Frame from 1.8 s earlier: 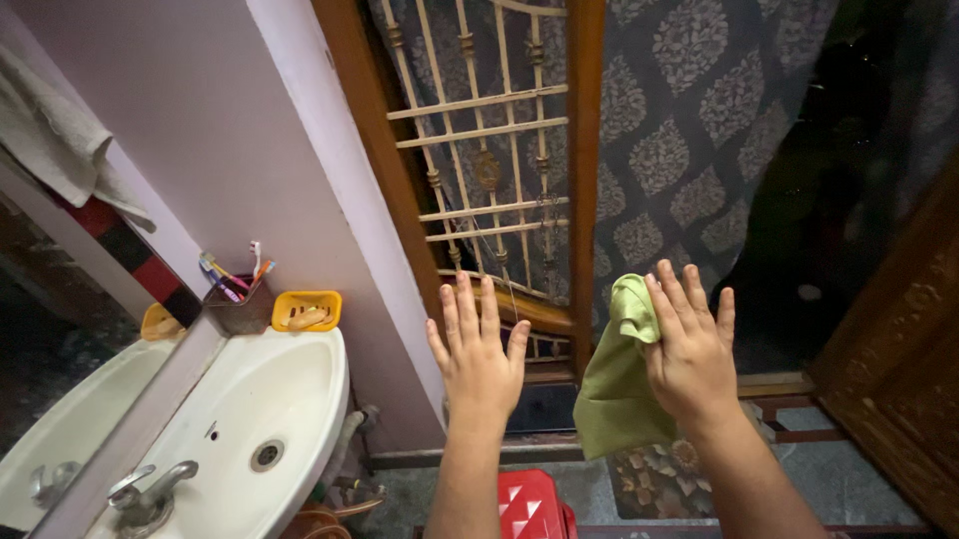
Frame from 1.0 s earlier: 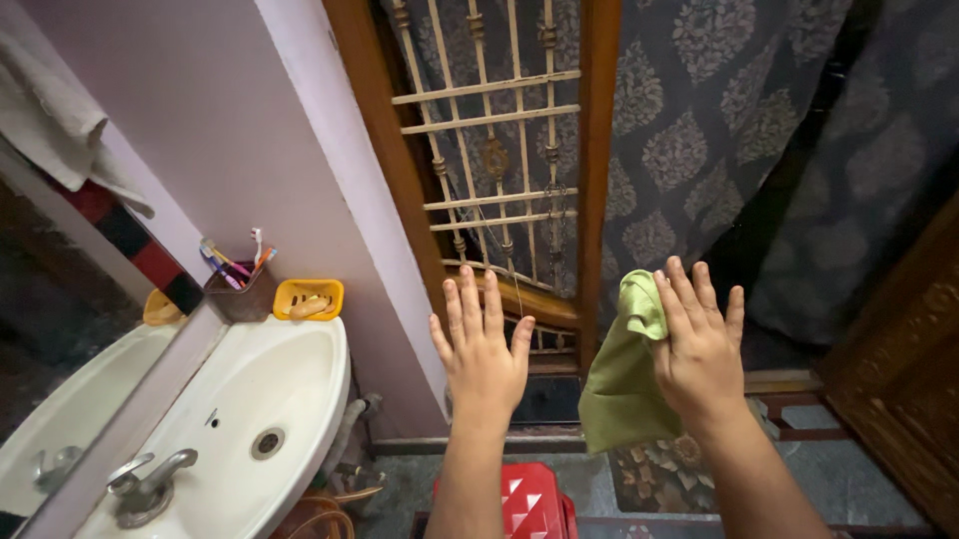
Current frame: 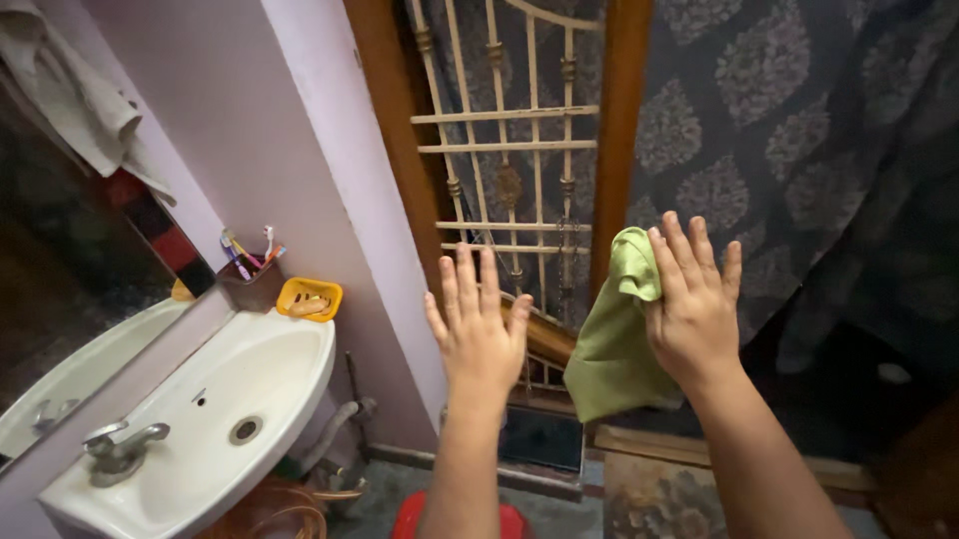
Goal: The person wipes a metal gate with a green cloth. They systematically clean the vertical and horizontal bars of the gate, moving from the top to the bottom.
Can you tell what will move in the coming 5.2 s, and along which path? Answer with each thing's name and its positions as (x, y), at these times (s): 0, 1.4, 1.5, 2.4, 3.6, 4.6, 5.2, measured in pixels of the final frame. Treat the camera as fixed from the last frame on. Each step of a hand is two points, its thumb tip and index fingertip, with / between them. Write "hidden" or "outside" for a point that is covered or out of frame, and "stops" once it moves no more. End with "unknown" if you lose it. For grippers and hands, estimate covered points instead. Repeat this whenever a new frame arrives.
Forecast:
green cloth: (619, 335) (557, 134) (548, 124) (527, 104) (525, 99) (524, 103) (500, 87)
left hand: (526, 297)/(484, 249) (500, 190)/(475, 156) (503, 184)/(479, 152) (495, 135)/(494, 119) (491, 136)/(490, 114) (464, 65)/(460, 62) (474, 90)/(450, 73)
right hand: (648, 289)/(654, 233) (578, 86)/(584, 64) (575, 86)/(579, 66) (536, 46)/(535, 37) (545, 43)/(546, 27) (543, 42)/(547, 31) (509, 62)/(508, 10)

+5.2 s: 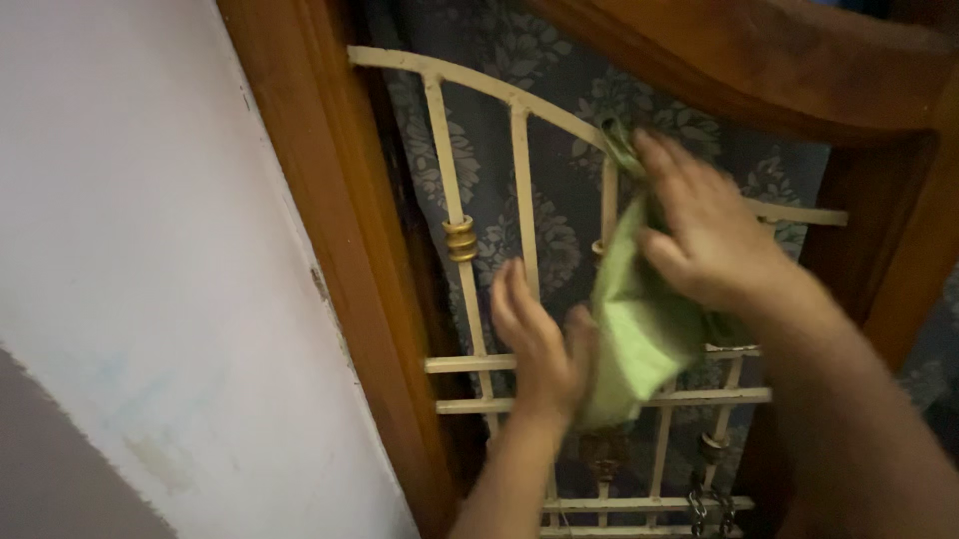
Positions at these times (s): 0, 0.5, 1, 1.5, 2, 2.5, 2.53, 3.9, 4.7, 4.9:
green cloth: (635, 292) (630, 250) (568, 225) (515, 208) (364, 99) (411, 98) (408, 92) (585, 187) (669, 211) (629, 206)
left hand: (589, 312)/(516, 261) (563, 253)/(567, 230) (535, 231)/(546, 188) (431, 140)/(423, 108) (439, 185)/(372, 120) (420, 120)/(392, 76) (419, 118)/(394, 76) (650, 216)/(658, 184) (629, 208)/(660, 147) (601, 189)/(625, 130)
right hand: (651, 241)/(652, 140) (648, 203)/(660, 137) (585, 181)/(557, 123) (531, 151)/(477, 98) (389, 110)/(351, 47) (420, 86)/(393, 44) (421, 84)/(395, 45) (688, 211)/(672, 168) (673, 232)/(682, 163) (643, 204)/(634, 137)

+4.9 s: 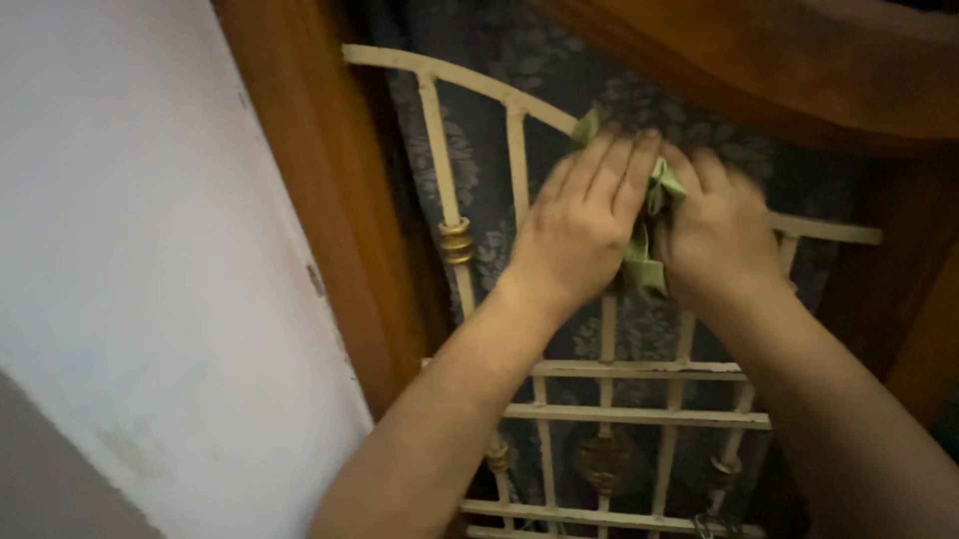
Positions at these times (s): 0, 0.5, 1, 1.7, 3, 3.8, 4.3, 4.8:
green cloth: (647, 213) (494, 150) (484, 124) (604, 169) (461, 163) (763, 276) (756, 324) (737, 290)
left hand: (618, 194)/(646, 132) (456, 120)/(458, 71) (528, 168)/(448, 91) (677, 233)/(703, 171) (435, 126)/(427, 94) (717, 347)/(717, 297) (722, 359)/(728, 333) (713, 359)/(726, 317)
right hand: (664, 211)/(658, 139) (512, 120)/(478, 55) (502, 148)/(459, 63) (708, 256)/(704, 188) (434, 107)/(441, 74) (737, 317)/(732, 292) (757, 354)/(774, 321) (726, 302)/(749, 270)

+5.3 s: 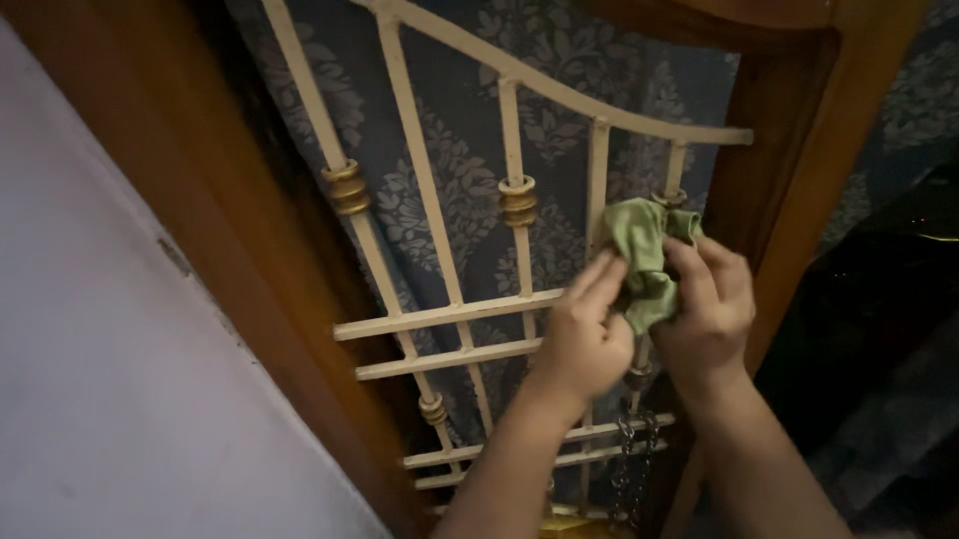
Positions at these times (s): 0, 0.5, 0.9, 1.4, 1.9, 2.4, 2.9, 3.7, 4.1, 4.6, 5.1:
green cloth: (644, 258) (591, 248) (608, 245) (590, 288) (513, 190) (528, 195) (538, 172) (544, 186) (525, 207) (537, 183) (537, 203)
left hand: (607, 311)/(620, 255) (534, 315)/(526, 281) (553, 299)/(511, 268) (540, 320)/(519, 273) (535, 317)/(516, 276) (604, 283)/(524, 195) (578, 214)/(484, 167) (557, 182)/(523, 158) (541, 202)/(540, 182) (546, 190)/(519, 169) (553, 200)/(536, 178)
right hand: (648, 265)/(671, 229) (584, 246)/(586, 213) (581, 246)/(644, 194) (607, 292)/(597, 248) (511, 201)/(501, 161) (565, 271)/(570, 162) (573, 129)/(602, 144) (586, 126)/(616, 140) (593, 133)/(611, 143) (593, 137)/(609, 145) (592, 139)/(610, 150)

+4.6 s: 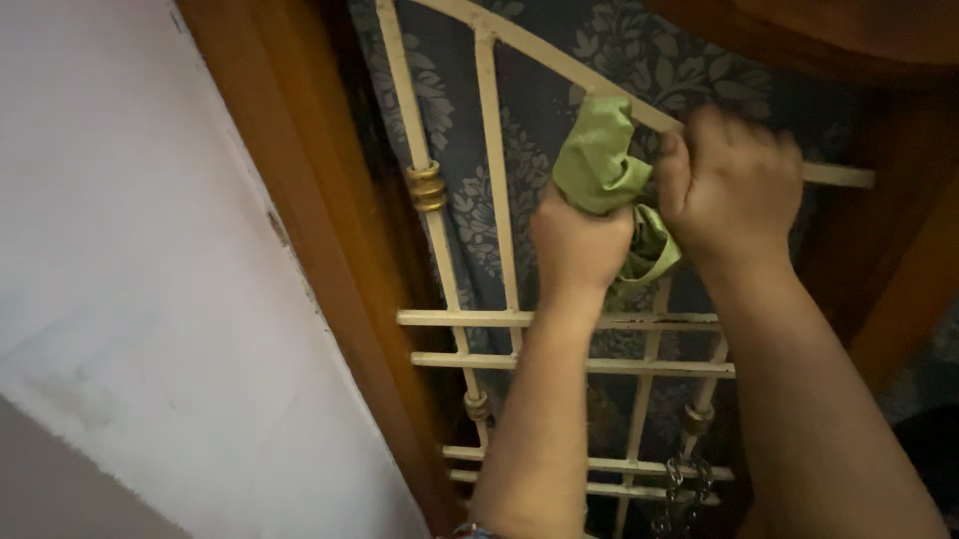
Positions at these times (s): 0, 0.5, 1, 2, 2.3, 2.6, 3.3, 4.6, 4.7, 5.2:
green cloth: (611, 183) (607, 203) (589, 212) (600, 317) (585, 317) (458, 112) (475, 105) (486, 257) (487, 255) (506, 250)
left hand: (620, 191)/(594, 167) (624, 202)/(610, 178) (617, 205)/(609, 175) (596, 343)/(583, 306) (573, 385)/(532, 304) (505, 320)/(437, 282) (491, 315)/(437, 287) (475, 327)/(434, 285) (468, 339)/(433, 290) (506, 285)/(466, 234)
right hand: (679, 141)/(695, 152) (677, 144)/(694, 158) (683, 149)/(697, 160) (581, 375)/(585, 285) (594, 326)/(632, 288) (447, 149)/(475, 66) (469, 99)/(489, 72) (489, 282)/(526, 228) (491, 290)/(524, 234) (566, 221)/(537, 194)

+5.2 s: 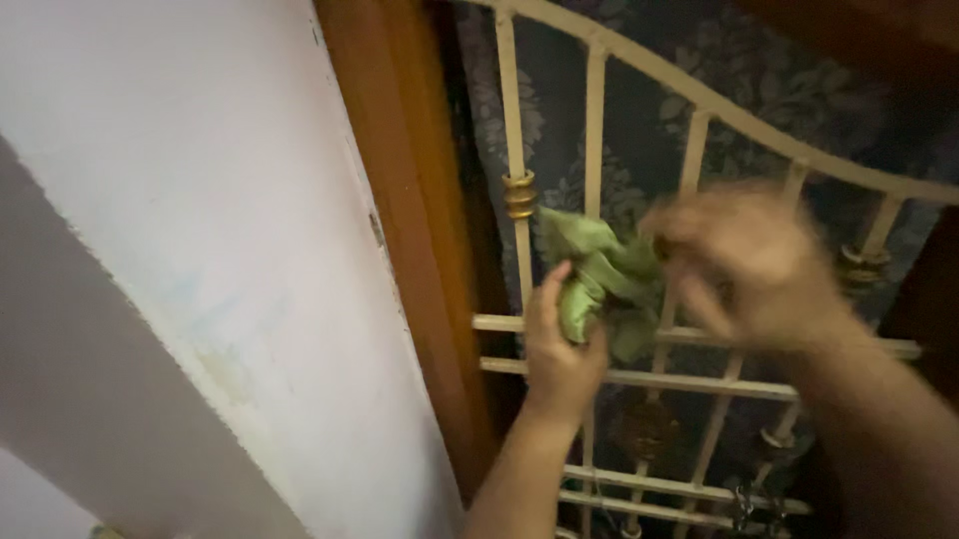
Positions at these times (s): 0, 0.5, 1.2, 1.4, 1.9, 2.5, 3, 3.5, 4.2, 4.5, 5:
green cloth: (602, 277) (561, 127) (540, 113) (546, 129) (552, 122) (539, 108) (547, 157) (555, 237) (559, 285) stops
left hand: (597, 311)/(567, 260) (542, 124)/(519, 82) (533, 96)/(479, 68) (540, 121)/(482, 81) (543, 109)/(483, 73) (534, 81)/(478, 51) (537, 160)/(471, 114) (557, 226)/(465, 172) (548, 267)/(477, 213) (552, 282)/(481, 224) (551, 277)/(492, 219)
right hand: (679, 253)/(653, 226) (721, 137)/(776, 151) (732, 143)/(786, 154) (726, 137)/(782, 150) (729, 146)/(789, 151) (727, 143)/(780, 158) (729, 144)/(788, 160) (734, 138)/(793, 154) (729, 141)/(789, 151) (731, 138)/(788, 153) (724, 153)/(779, 161)

